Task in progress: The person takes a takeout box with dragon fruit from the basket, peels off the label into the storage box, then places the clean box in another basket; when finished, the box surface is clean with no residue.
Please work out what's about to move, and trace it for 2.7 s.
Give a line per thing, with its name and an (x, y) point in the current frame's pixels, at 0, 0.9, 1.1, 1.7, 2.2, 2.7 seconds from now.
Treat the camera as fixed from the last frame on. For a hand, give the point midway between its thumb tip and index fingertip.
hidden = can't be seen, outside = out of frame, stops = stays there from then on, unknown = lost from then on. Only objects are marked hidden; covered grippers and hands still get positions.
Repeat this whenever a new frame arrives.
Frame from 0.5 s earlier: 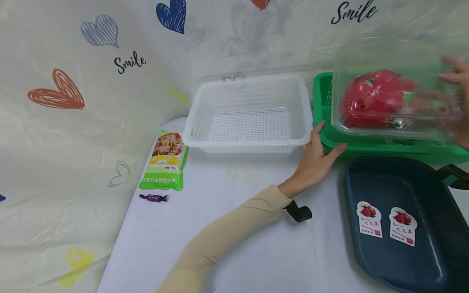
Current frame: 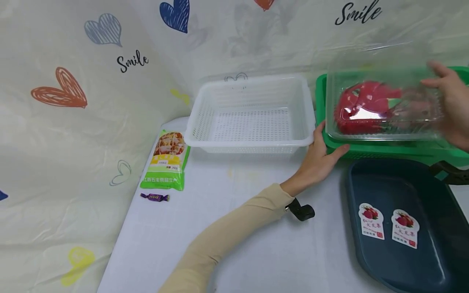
clear plastic takeout box with dragon fruit: (384, 98) (373, 98) (373, 98) (371, 99) (368, 103) hidden
right hand: (439, 72) (417, 71) (416, 72) (414, 80) (412, 90) unknown

